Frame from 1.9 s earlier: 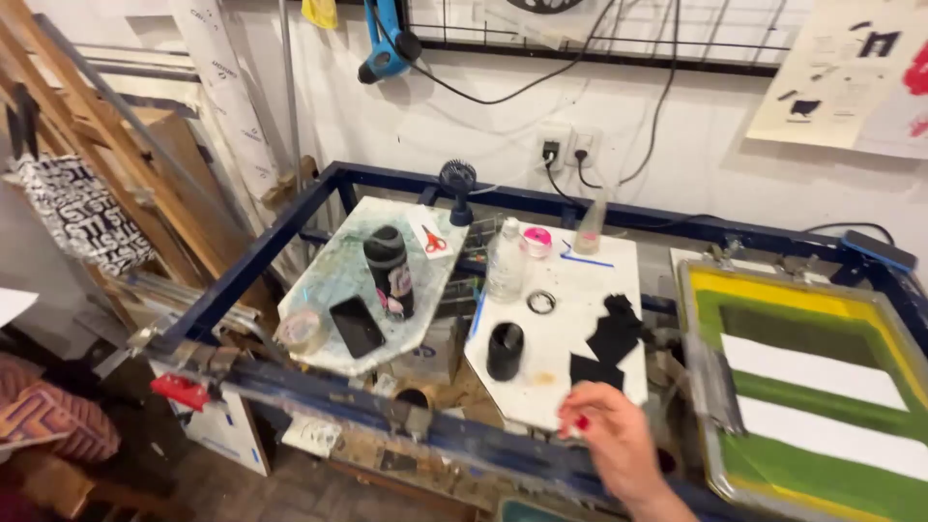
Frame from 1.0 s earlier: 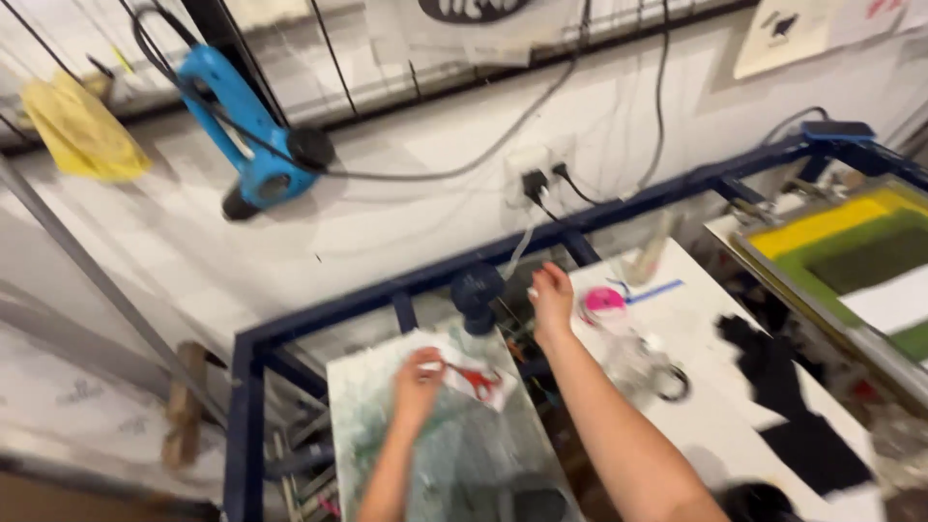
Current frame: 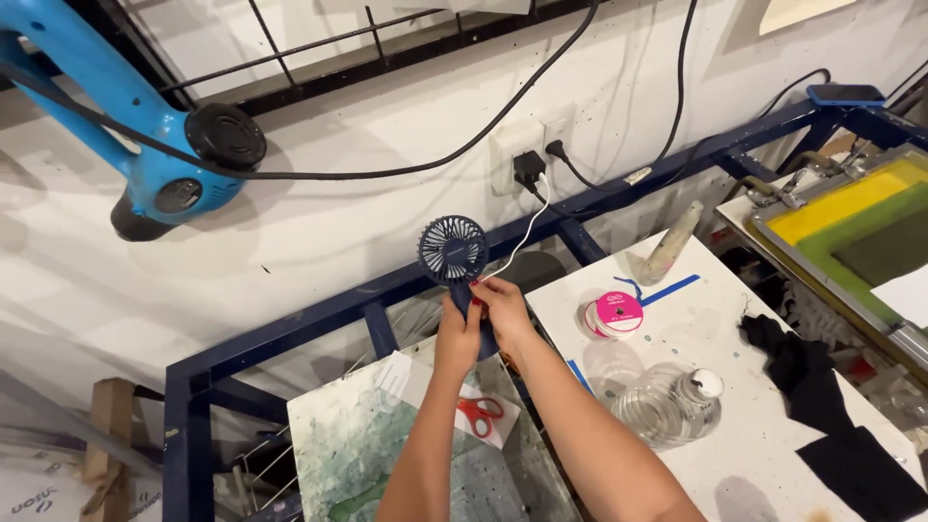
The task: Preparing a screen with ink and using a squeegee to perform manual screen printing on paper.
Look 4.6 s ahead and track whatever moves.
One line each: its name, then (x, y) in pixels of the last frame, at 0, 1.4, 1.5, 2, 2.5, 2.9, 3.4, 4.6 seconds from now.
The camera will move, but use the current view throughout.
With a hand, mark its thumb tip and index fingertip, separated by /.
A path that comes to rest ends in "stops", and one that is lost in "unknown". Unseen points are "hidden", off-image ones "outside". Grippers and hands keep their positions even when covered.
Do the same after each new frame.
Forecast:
small navy portable fan: (458, 273) (466, 286) (469, 285) (475, 280) (470, 276) (471, 282) (474, 284) (477, 275)
left hand: (472, 298)/(464, 294) (472, 300)/(457, 284) (472, 300)/(462, 285) (477, 294)/(471, 269) (484, 300)/(476, 277) (471, 300)/(481, 294) (475, 302)/(473, 288) (481, 288)/(475, 276)
right hand: (471, 286)/(469, 288) (477, 292)/(477, 291) (483, 292)/(495, 283) (477, 259)/(486, 217) (466, 267)/(476, 221) (506, 253)/(517, 210) (506, 255)/(514, 212) (501, 241)/(507, 195)

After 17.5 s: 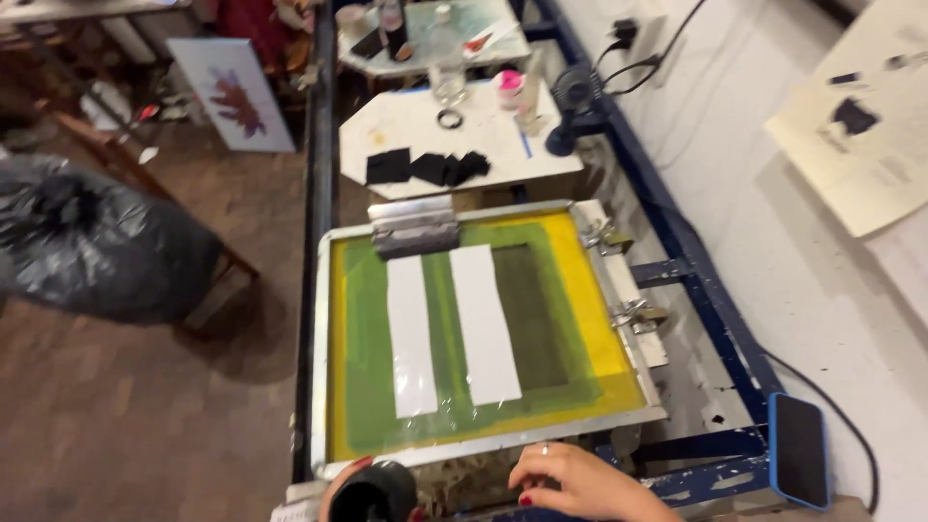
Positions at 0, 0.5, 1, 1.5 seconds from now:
black ink jar: (373, 496) (374, 487) (375, 489) (390, 483)
left hand: (378, 501)/(372, 466) (387, 476)/(380, 440) (377, 463)/(380, 440) (389, 466)/(395, 443)
right hand: (522, 491)/(512, 489) (435, 381)/(427, 331) (413, 357)/(416, 311) (421, 380)/(422, 327)

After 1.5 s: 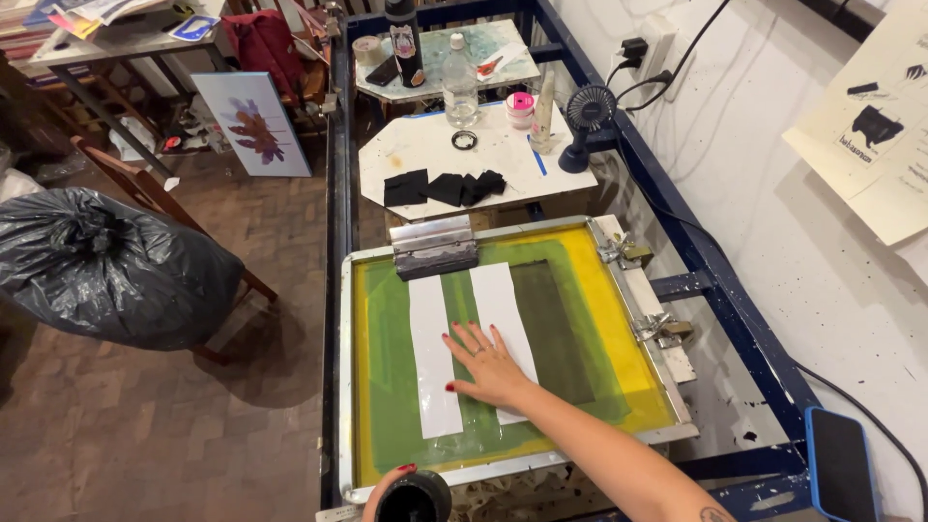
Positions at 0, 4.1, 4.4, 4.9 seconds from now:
black ink jar: (412, 500) (429, 457) (451, 434) (442, 432)
left hand: (410, 483)/(415, 459) (467, 476)/(428, 430) (467, 446)/(439, 403) (458, 436)/(437, 398)
right hand: (441, 393)/(440, 341) (544, 307)/(535, 307) (478, 500)/(461, 452) (483, 517)/(476, 481)

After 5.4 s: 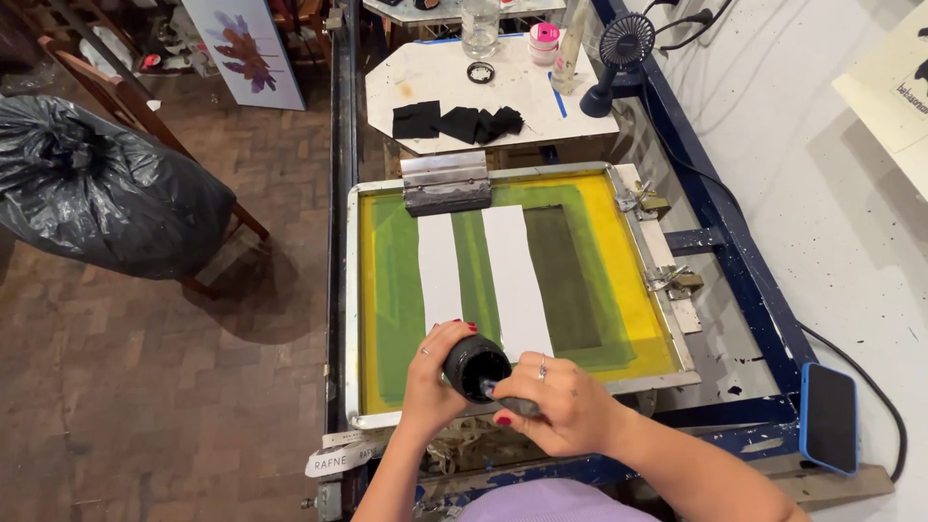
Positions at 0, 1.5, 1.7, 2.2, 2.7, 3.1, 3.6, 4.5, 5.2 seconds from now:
black ink jar: (474, 368) (483, 377) (480, 372) (476, 365) (475, 369) (479, 371) (482, 365) (464, 310) (427, 231)
ink spatula with grey handle: (510, 400) (525, 413) (537, 399) (524, 393) (534, 379) (524, 386) (527, 389) (518, 299) (512, 229)
left hand: (483, 368)/(476, 336) (496, 377)/(485, 343) (489, 371)/(480, 339) (484, 365)/(475, 333) (488, 368)/(473, 336) (491, 369)/(479, 337) (489, 366)/(480, 334) (458, 331)/(455, 281) (411, 252)/(417, 208)
right hand: (500, 420)/(497, 394) (519, 438)/(515, 410) (529, 428)/(523, 398) (515, 412)/(510, 386) (524, 399)/(518, 382) (521, 412)/(513, 384) (525, 405)/(519, 384) (521, 287)/(515, 298) (552, 216)/(541, 226)

